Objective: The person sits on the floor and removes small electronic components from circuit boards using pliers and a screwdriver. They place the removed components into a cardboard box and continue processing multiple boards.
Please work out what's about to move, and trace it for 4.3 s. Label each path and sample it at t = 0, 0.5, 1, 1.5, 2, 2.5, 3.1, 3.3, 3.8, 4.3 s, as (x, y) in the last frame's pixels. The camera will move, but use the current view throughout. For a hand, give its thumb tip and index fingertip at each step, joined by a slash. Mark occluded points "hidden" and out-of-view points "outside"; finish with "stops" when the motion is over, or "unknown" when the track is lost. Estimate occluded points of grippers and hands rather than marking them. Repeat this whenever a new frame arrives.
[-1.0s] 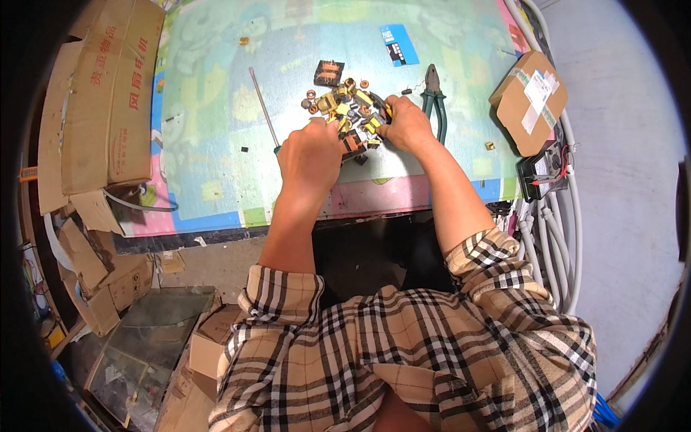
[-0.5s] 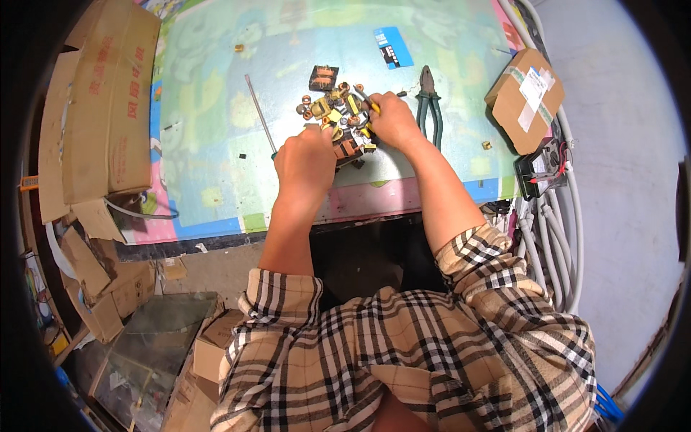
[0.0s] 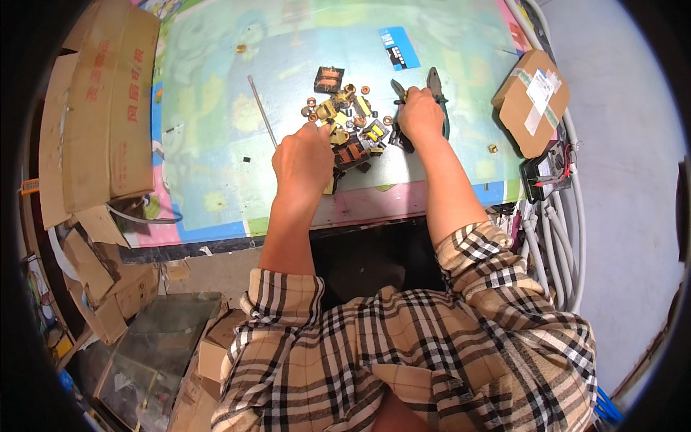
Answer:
yellow-handled cutting pliers: (404, 98) (382, 97) (368, 108) (365, 110) (378, 107) (360, 119) (351, 121) (350, 120) (358, 118) (362, 113)
small dark coil component: hidden hidden hidden (351, 122) (340, 120) (318, 117) (333, 127) (336, 128) stops
left hand: (325, 127)/(315, 142) (329, 126)/(320, 140) (350, 124)/(343, 129) (338, 116)/(349, 117) (327, 115)/(334, 113) (304, 116)/(313, 111) (323, 118)/(328, 119) (328, 123)/(331, 123) (333, 131)/(336, 124) (330, 129)/(336, 120)
right hand: (404, 104)/(409, 99) (369, 104)/(371, 113) (358, 117)/(355, 125) (357, 118)/(358, 132) (367, 112)/(378, 115) (350, 125)/(353, 128) (342, 129)/(342, 119) (344, 130)/(346, 123) (345, 127)/(350, 128) (347, 127)/(347, 130)

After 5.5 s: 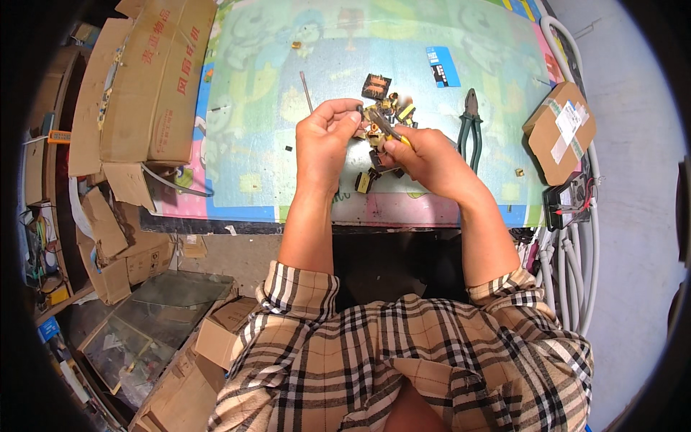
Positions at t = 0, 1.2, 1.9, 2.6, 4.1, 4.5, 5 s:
yellow-handled cutting pliers: (395, 135) (387, 136) (386, 139) (407, 124) (414, 119) stops
small dark coil component: (360, 110) (362, 111) (358, 114) (357, 117) (380, 128) (379, 124) (385, 122)
left hand: (357, 112)/(359, 104) (360, 118)/(362, 106) (353, 120)/(358, 108) (350, 119)/(361, 106) (374, 125)/(374, 131) (374, 126)/(373, 130) (381, 127)/(384, 133)
right hand: (388, 145)/(390, 154) (384, 145)/(394, 147) (378, 145)/(386, 164) (399, 127)/(398, 150) (387, 125)/(386, 119) (387, 126)/(387, 123) (394, 123)/(391, 126)

